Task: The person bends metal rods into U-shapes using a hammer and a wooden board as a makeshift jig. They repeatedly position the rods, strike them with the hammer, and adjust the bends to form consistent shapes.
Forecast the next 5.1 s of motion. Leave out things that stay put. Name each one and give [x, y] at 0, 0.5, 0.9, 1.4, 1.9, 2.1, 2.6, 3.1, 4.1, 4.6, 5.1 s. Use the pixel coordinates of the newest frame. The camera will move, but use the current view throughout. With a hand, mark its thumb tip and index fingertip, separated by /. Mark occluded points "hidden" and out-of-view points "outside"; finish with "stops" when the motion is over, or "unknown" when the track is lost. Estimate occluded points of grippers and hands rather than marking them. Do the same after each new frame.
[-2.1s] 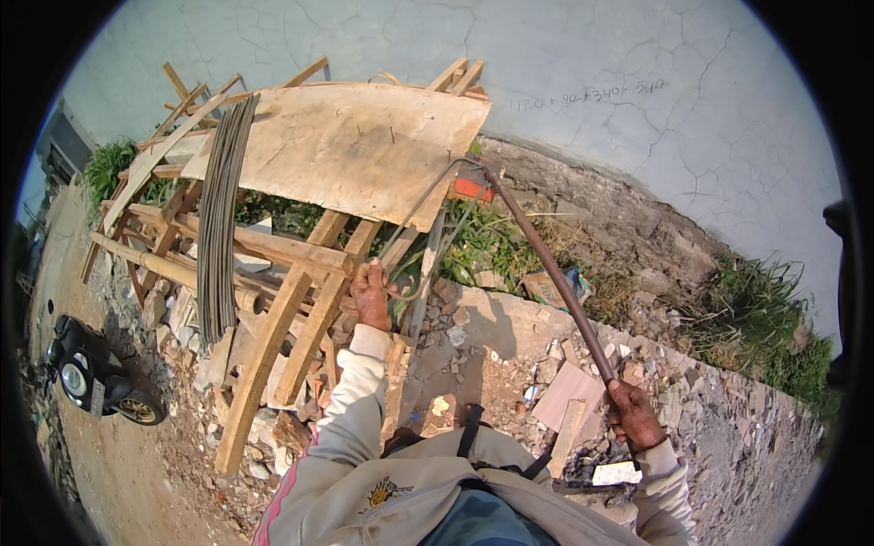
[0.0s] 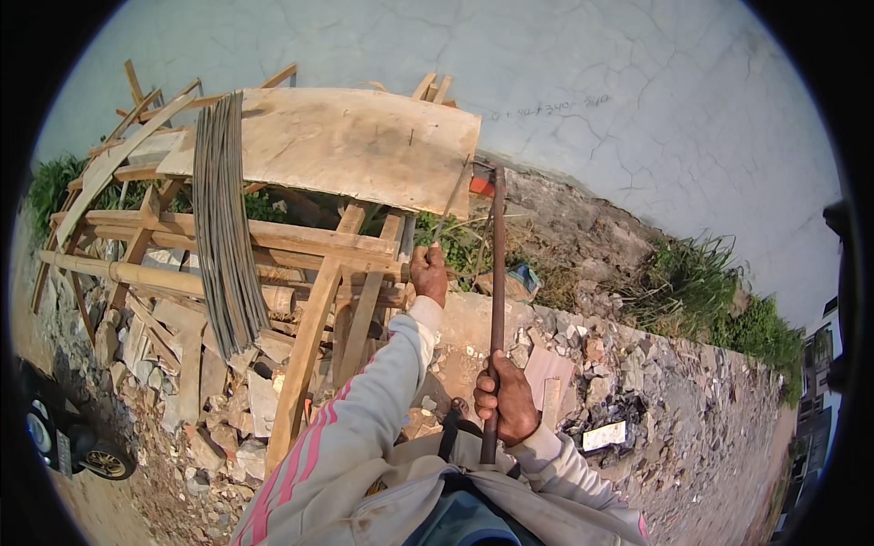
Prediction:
rusty notched bending bar: [497, 317] [462, 299] [539, 288] [593, 278] [571, 232] [568, 225] [571, 225] [532, 242] [592, 233] [560, 221] [527, 193]
steel rod bent into rectangular loop: [451, 218] [454, 209] [466, 208] [493, 234] [522, 284] [518, 289] [531, 335] [514, 366] [530, 299] [518, 263] [490, 228]
left hand: [435, 240]/[436, 254] [428, 239]/[432, 251] [441, 230]/[450, 237] [426, 294]/[444, 295] [496, 373]/[492, 367] [501, 331]/[497, 322] [462, 293]/[461, 299] [472, 300]/[464, 305] [493, 366]/[486, 360] [487, 323]/[480, 311] [471, 273]/[469, 266]
right hand: [499, 352]/[488, 367] [441, 331]/[437, 346] [532, 350]/[530, 358] [575, 307]/[579, 321] [550, 255]/[538, 250] [545, 265]/[533, 260] [542, 315]/[533, 310] [521, 332]/[508, 324] [574, 244]/[557, 242] [551, 202]/[547, 214] [511, 169]/[514, 179]

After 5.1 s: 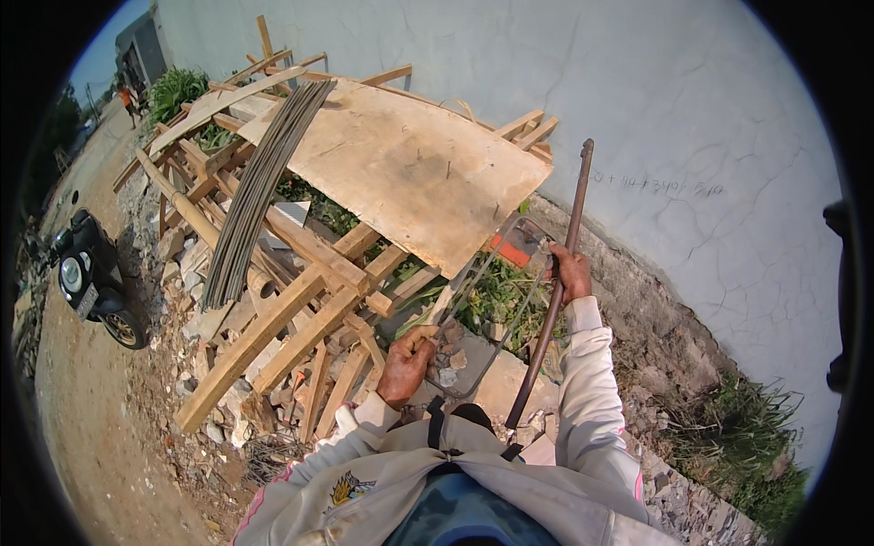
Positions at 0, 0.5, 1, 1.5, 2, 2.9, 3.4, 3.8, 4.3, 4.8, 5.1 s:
rusty notched bending bar: [561, 277] [553, 265] [548, 263] [547, 262] [549, 263] [548, 260] [549, 258] [550, 261] [562, 233] [571, 222] [590, 258]
steel rod bent into rectangular loop: [489, 303] [493, 291] [488, 302] [476, 294] [479, 294] [461, 281] [459, 278] [465, 286] [480, 279] [365, 458] hidden
left hand: [434, 343]/[440, 334] [437, 335]/[443, 331] [427, 345]/[430, 337] [403, 334]/[393, 324] [398, 338]/[413, 346] [368, 308]/[378, 319] [362, 297]/[370, 309] [373, 319]/[388, 328] [396, 330]/[417, 336] [347, 465]/[361, 469] [265, 503]/[270, 503]
right hand: [551, 242]/[553, 256] [537, 238]/[540, 250] [529, 242]/[531, 253] [526, 246]/[532, 258] [529, 246]/[533, 258] [527, 249]/[533, 257] [528, 250]/[534, 259] [529, 247]/[536, 257] [545, 221]/[552, 231] [560, 244]/[564, 249] [571, 269]/[572, 274]

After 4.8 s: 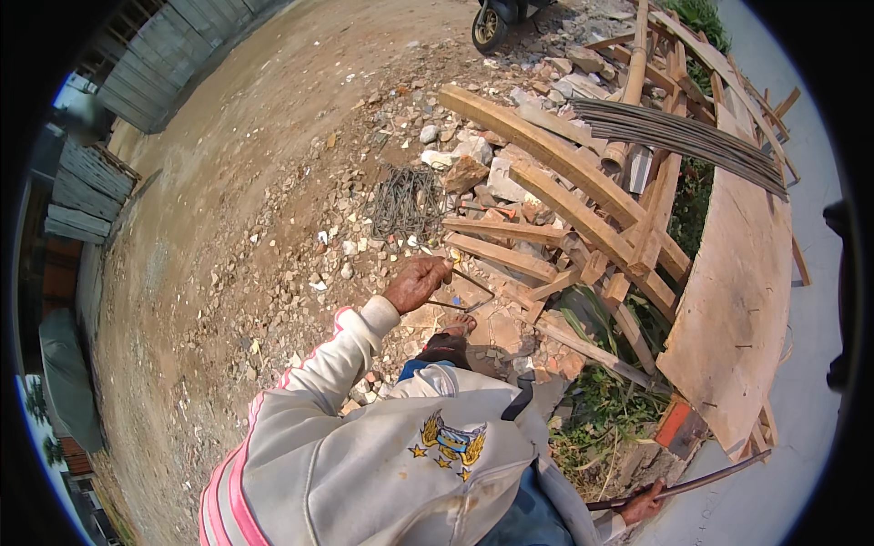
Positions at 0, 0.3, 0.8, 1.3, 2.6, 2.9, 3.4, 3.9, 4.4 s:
rusty notched bending bar: [683, 487] [643, 510] [605, 505] hidden hidden hidden [596, 540] [712, 507] [681, 486]
thin steel rod: hidden hidden hidden hidden hidden hidden [756, 197] [737, 303] [717, 414]
left hand: [448, 265]/[443, 280] [382, 184]/[380, 188] [391, 197]/[385, 195] [484, 324]/[484, 320] [641, 149]/[649, 145] [648, 155]/[648, 147] [670, 224]/[660, 231] [676, 389]/[676, 387] [580, 508]/[585, 505]
right hand: [664, 478]/[657, 482] [636, 491]/[629, 492] [597, 457]/[591, 462] [587, 435]/[582, 441] [559, 405]/[553, 412] [554, 412]/[548, 419] [591, 518]/[587, 522] [686, 495]/[683, 490] [653, 488]/[650, 484]

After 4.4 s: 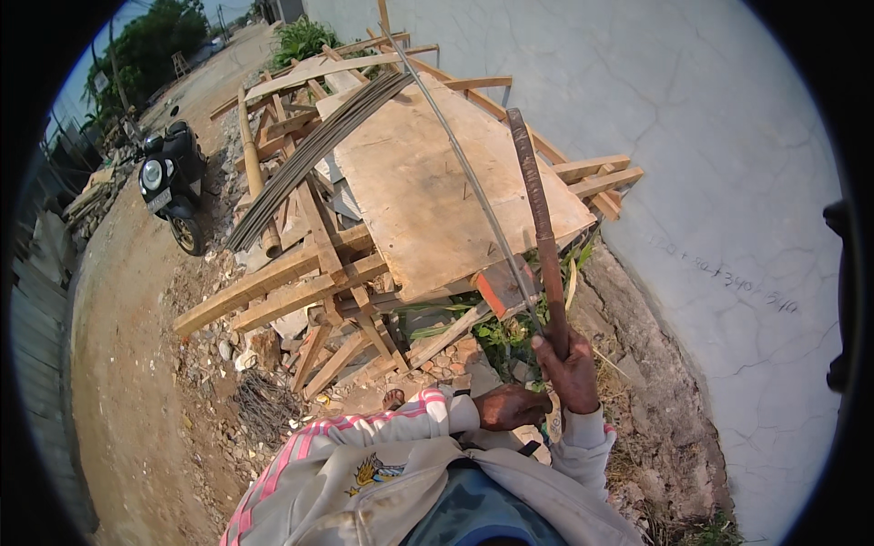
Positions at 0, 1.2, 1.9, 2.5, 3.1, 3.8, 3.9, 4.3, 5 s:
rusty notched bending bar: [556, 303] [574, 323] [563, 313] [541, 342] [626, 349] [616, 366] [618, 359] [618, 335] [617, 338]
thin steel rod: [503, 243] [514, 261] [513, 245] [521, 298] [522, 306] [528, 312] stops
left hand: [539, 414]/[543, 407] [484, 248]/[493, 230] [498, 247]/[504, 232] [485, 236]/[499, 220] [490, 246]/[496, 227] [499, 245]/[496, 223] [499, 245]/[496, 223] [497, 246]/[494, 223] [484, 247]/[483, 237]
right hand: [535, 339]/[538, 338] [553, 369]/[556, 375] [547, 355]/[551, 363] [532, 348]/[543, 343] [604, 409]/[609, 425] [625, 384]/[644, 391] [626, 373]/[646, 379] [625, 348]/[646, 348] [617, 350]/[637, 358]

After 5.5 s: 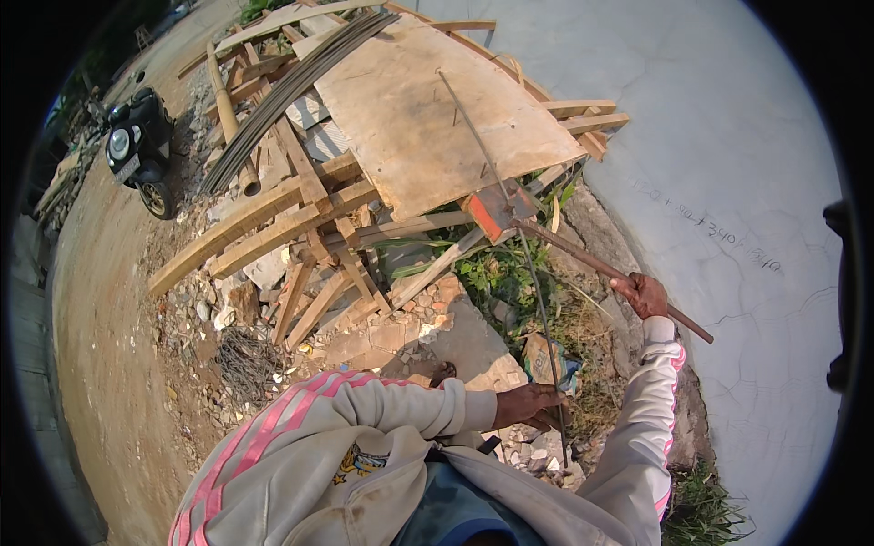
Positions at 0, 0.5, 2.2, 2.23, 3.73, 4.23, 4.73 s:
rusty notched bending bar: [615, 276] [600, 329] [538, 394] [530, 387] [481, 371] [536, 354] [558, 483]
thin steel rod: [523, 239] [505, 232] [491, 223] [488, 222] [484, 206] [561, 176] [557, 118]
left hand: [565, 396]/[567, 410] [466, 386]/[463, 404] [346, 326]/[361, 313] [341, 316]/[358, 301] [334, 255]/[352, 254] [369, 263]/[383, 254] [277, 214]/[291, 207]
right hand: [610, 284]/[631, 296] [587, 326]/[609, 352] [528, 452]/[534, 472] [515, 453]/[522, 471] [438, 435]/[443, 464] [412, 408]/[408, 424] [474, 460]/[493, 462]

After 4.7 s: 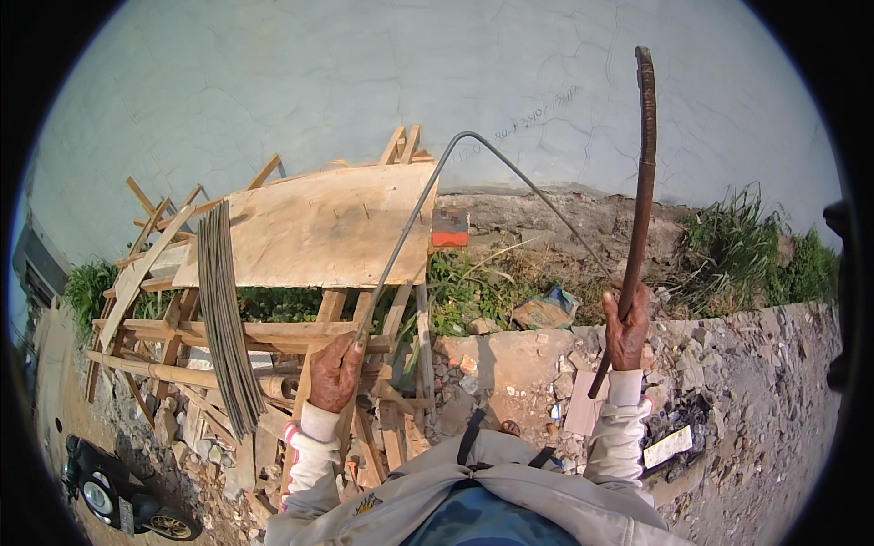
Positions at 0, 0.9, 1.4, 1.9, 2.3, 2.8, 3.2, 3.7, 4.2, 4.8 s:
rusty notched bending bar: [638, 246] [522, 192] [509, 193] [510, 196] [501, 195] [511, 187] [538, 195] [541, 209] [523, 203] [526, 206]
thin steel rod: [467, 134] [437, 212] [436, 217] [436, 217] [429, 218] [427, 220] [424, 225] stops
left hand: [360, 345]/[360, 335] [400, 335]/[392, 326] [398, 343]/[389, 339] [379, 339]/[371, 335] [417, 263]/[400, 256] [415, 240]/[411, 237] stops
right hand: [609, 293]/[614, 291] [552, 225]/[562, 224] [550, 235]/[557, 240] [551, 239]/[559, 243] [542, 239]/[549, 242] [554, 230]/[561, 231] [578, 214]/[588, 217] [566, 204]/[573, 199] [542, 187]/[549, 181] [543, 190]/[549, 186]

